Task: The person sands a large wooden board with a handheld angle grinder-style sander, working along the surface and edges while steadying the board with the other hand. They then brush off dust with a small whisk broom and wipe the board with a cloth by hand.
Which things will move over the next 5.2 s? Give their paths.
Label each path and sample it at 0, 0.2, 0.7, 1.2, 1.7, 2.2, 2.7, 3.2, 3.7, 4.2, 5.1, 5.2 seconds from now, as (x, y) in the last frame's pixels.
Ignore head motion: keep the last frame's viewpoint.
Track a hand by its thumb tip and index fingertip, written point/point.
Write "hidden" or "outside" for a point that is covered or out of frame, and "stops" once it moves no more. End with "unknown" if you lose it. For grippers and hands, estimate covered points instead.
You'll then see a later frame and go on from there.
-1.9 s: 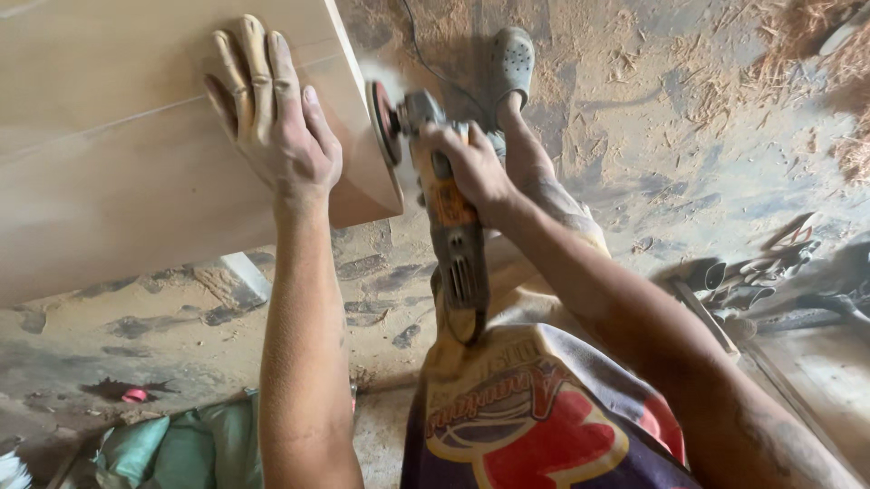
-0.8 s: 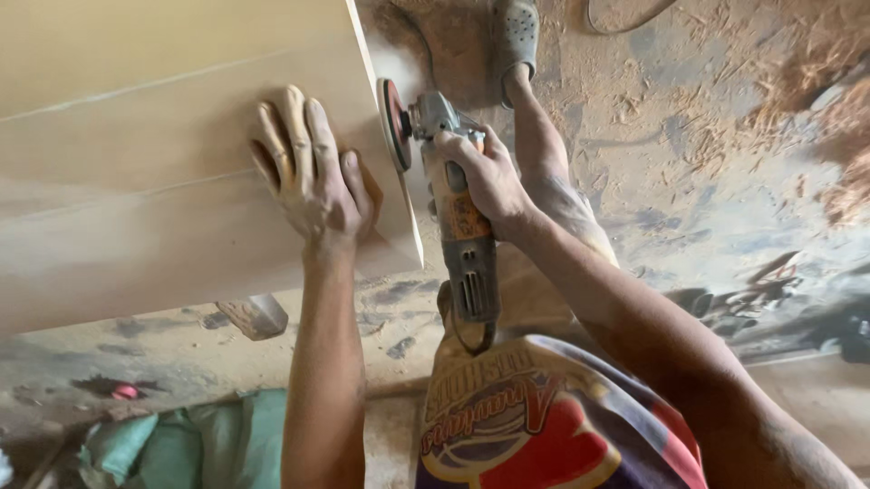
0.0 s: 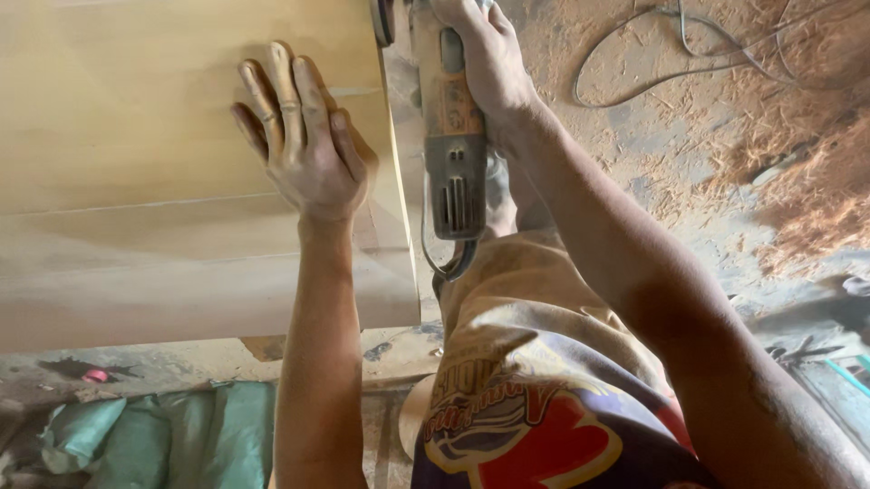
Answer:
orange and grey angle grinder sander: (451, 102) (451, 162) (452, 245) (448, 131) (442, 4) (449, 245) (440, 131) outside outside outside outside outside
left hand: (330, 111)/(298, 61) (326, 106)/(294, 53) (328, 107)/(294, 56) (334, 126)/(304, 78) (311, 75)/(275, 17) (302, 64)/(265, 6) outside outside outside outside outside outside
right hand: (451, 8)/(446, 19) (448, 83)/(448, 82) (445, 181)/(450, 182) (441, 35)/(444, 55) outside (441, 169)/(440, 177) (432, 37)/(443, 57) outside outside outside outside outside

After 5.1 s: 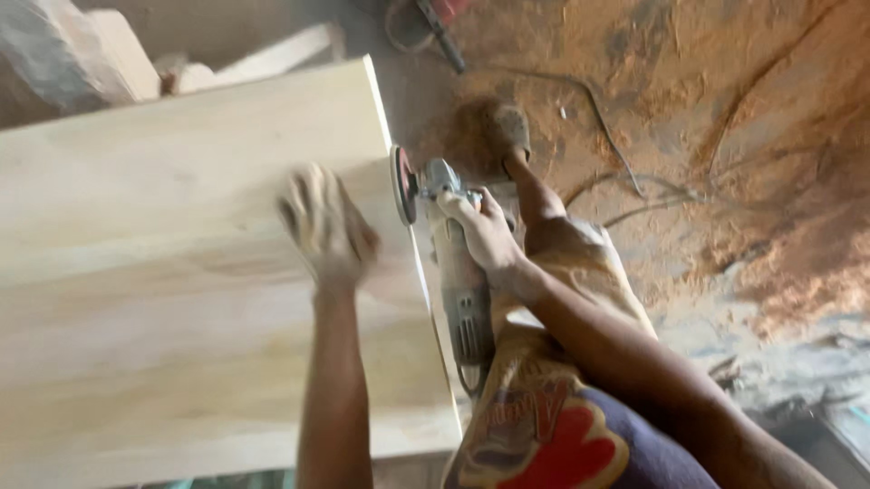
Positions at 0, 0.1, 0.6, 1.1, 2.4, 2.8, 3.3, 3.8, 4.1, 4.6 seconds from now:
orange and grey angle grinder sander: (455, 258) (456, 251) (446, 209) (440, 182) (488, 463) (518, 469) (570, 423) (492, 419) (491, 421) (495, 377)
left hand: (346, 201)/(322, 164) (322, 161)/(295, 122) (302, 136)/(270, 95) (337, 241)/(305, 216) (383, 389)/(362, 373) (391, 387)/(368, 378) (444, 407)/(431, 407) (405, 412)/(391, 409) (406, 419)/(389, 417) (444, 392)/(411, 392)
right hand: (444, 192)/(447, 189) (443, 184)/(445, 187) (434, 147)/(443, 148) (435, 125)/(434, 122) (481, 436)/(481, 426) (509, 447)/(511, 428) (563, 436)/(565, 398) (503, 420)/(494, 416) (505, 423)/(491, 415) (500, 384)/(489, 367)

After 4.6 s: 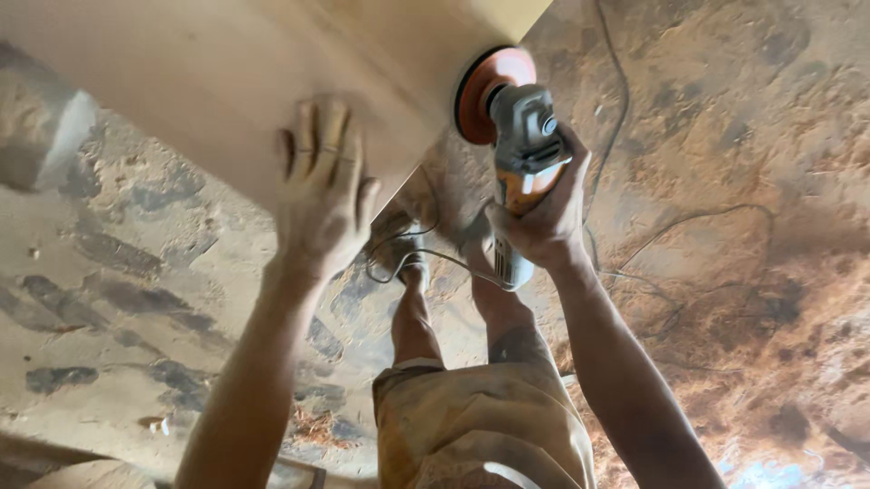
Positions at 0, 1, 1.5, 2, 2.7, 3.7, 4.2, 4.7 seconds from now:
orange and grey angle grinder sander: (523, 170) outside outside (818, 105) (286, 176) outside outside hidden
left hand: (381, 176)/(349, 114) outside outside (379, 214)/(349, 174) (100, 400)/(80, 382) outside outside unknown
right hand: (500, 203)/(555, 127) outside outside (854, 59)/outside (264, 173)/(278, 92) outside outside unknown

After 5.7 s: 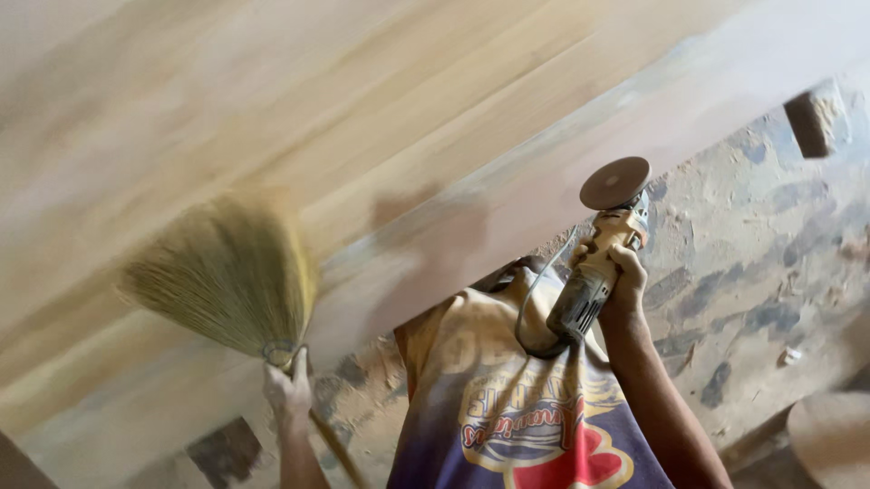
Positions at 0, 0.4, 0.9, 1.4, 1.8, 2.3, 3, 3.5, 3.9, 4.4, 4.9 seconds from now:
orange and grey angle grinder sander: (605, 258) (634, 264) (688, 303) (699, 315) (683, 304) (712, 287) (706, 183) (579, 172) (668, 122) (695, 101) (617, 165)
straw whisk broom: (245, 292) (377, 416) (459, 377) (409, 326) outside hidden hidden hidden hidden hidden hidden
left hand: (305, 352)/(281, 352) (450, 434)/(458, 440) (527, 446)/(527, 446) (464, 419)/(459, 425) outside (527, 370)/(516, 363) (731, 260)/(699, 229) (651, 216)/(629, 210) (718, 182)/(690, 177) (727, 172)/(683, 143) (697, 211)/(658, 201)
right hand: (616, 250)/(597, 231) (644, 260)/(618, 239) (703, 298)/(673, 279) (713, 311)/(687, 292) (691, 299)/(667, 278) (731, 286)/(699, 261) (698, 191)/(755, 144) (595, 194)/(604, 130) (661, 144)/(687, 84) (679, 126)/(718, 70) (642, 186)/(643, 129)

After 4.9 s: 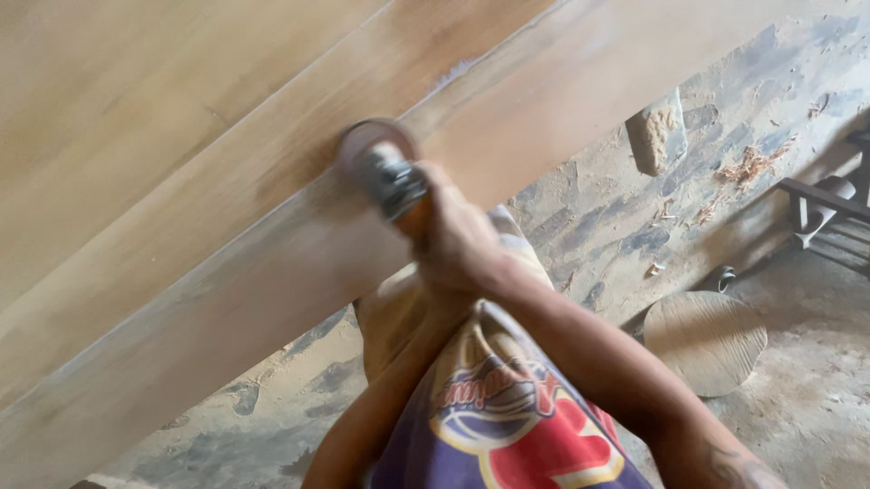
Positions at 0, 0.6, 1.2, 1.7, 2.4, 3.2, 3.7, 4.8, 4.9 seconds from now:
orange and grey angle grinder sander: (409, 206) (728, 59) (382, 206) outside (314, 92) outside outside (454, 139) (496, 132)
left hand: (500, 260)/(471, 234) (701, 162)/(658, 114) (491, 240)/(465, 224) (770, 24)/outside (456, 132)/(402, 106) outside outside (482, 232)/(445, 192) (496, 229)/(456, 182)
right hand: (427, 248)/(429, 169) (684, 90)/(761, 28) (435, 229)/(406, 151) outside (372, 117)/outside outside outside (436, 179)/(472, 115) (475, 164)/(521, 108)

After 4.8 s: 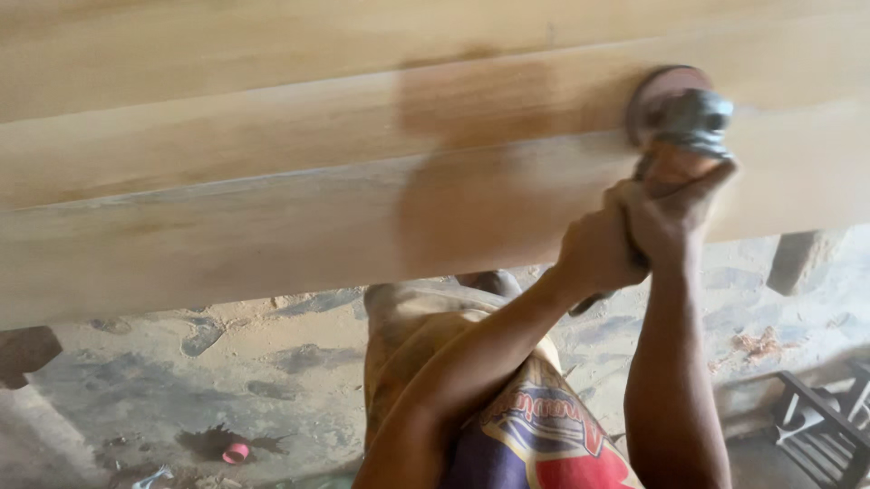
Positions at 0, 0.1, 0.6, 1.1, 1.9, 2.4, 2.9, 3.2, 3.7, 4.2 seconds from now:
orange and grey angle grinder sander: (680, 163) (718, 175) (422, 209) (118, 281) (440, 252) (48, 246) (271, 232) (116, 235) (542, 252) (471, 307)
left hand: (656, 258)/(629, 208) (670, 262)/(642, 204) (437, 291)/(410, 249) (192, 332)/(177, 302) (412, 343)/(398, 288) (146, 294)/(148, 263) (270, 317)/(263, 313) (225, 290)/(231, 285) (500, 322)/(500, 316) (489, 374)/(486, 372)
right hand: (634, 191)/(708, 150) (668, 197)/(745, 168) (391, 238)/(431, 192) (126, 303)/(113, 241) (415, 276)/(468, 250) (53, 277)/(42, 201) (237, 245)/(277, 212) (141, 280)/(163, 232) (501, 269)/(581, 254) (466, 342)/(526, 296)

